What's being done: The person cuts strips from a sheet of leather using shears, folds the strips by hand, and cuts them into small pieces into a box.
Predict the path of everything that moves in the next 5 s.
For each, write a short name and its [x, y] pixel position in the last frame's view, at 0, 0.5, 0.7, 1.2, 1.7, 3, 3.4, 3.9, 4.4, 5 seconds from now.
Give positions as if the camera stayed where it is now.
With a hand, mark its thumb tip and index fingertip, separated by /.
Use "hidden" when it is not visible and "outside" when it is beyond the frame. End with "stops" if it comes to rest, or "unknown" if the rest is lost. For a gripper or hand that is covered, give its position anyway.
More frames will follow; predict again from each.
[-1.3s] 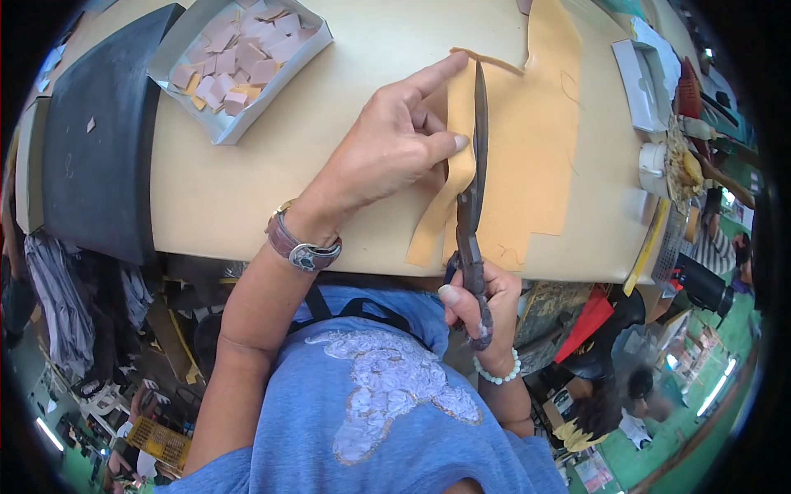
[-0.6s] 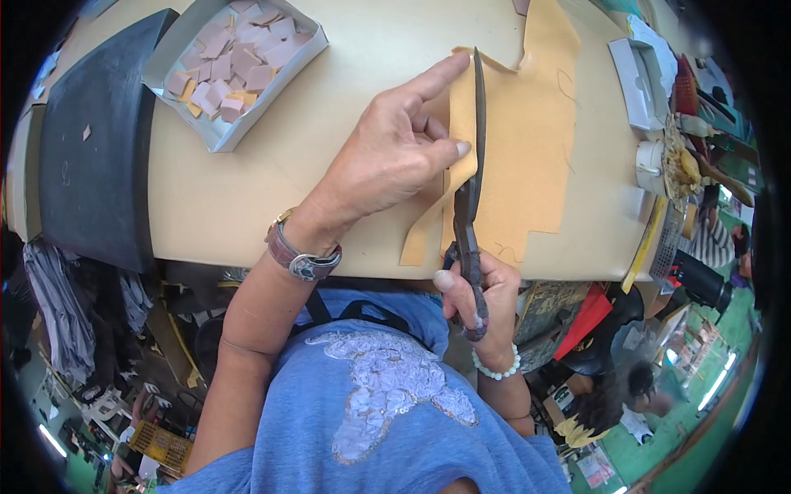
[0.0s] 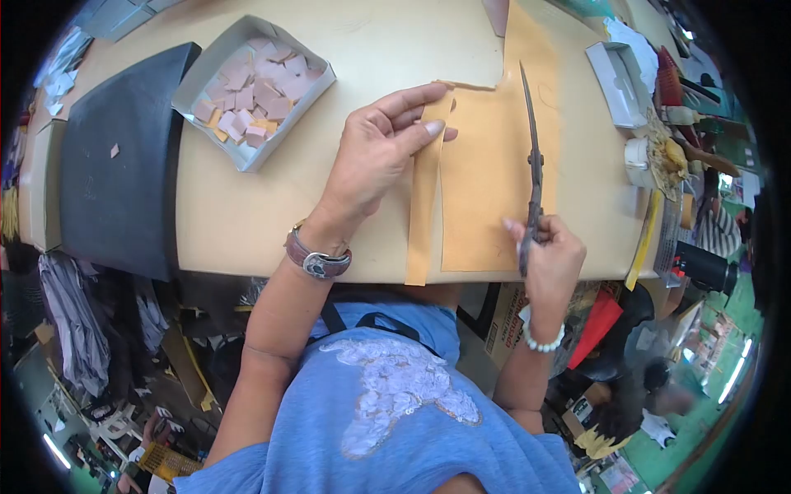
orange and pink leather strip: [424, 185] [465, 226] [484, 221] [478, 226] [417, 242] [383, 237] [384, 237] [413, 249] [324, 244] [384, 262]
left hand: [446, 128]/[435, 85] [483, 218]/[473, 160] [420, 254]/[425, 202] [384, 247]/[386, 215] [389, 236]/[383, 210] [375, 238]/[376, 187] [367, 242]/[375, 189] [380, 233]/[371, 182] [309, 243]/[279, 183] [300, 261]/[263, 205]
right hand: [507, 227]/[524, 232] [516, 171]/[512, 169] [602, 171]/[589, 179] [613, 214]/[603, 217] [434, 244]/[435, 218] [393, 234]/[402, 198] [393, 231]/[402, 194] [412, 254]/[426, 223] [444, 300]/[479, 238] [430, 275]/[438, 242]

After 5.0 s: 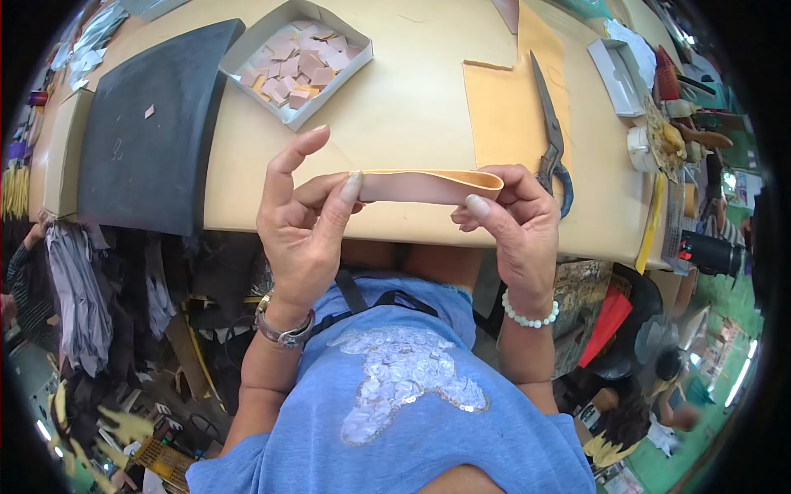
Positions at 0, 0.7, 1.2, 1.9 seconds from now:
large dark metal shears: [554, 141] [554, 141] [553, 135] [372, 184]
orange and pink leather strip: [426, 186] [435, 235] [352, 158] [265, 99]
left hand: [349, 182]/[318, 133] [423, 248]/[425, 241] [372, 126]/[396, 139] [260, 64]/[289, 62]
right hand: [468, 201]/[472, 177] [442, 245]/[447, 238] [546, 189]/[557, 178] [458, 307]/[426, 283]

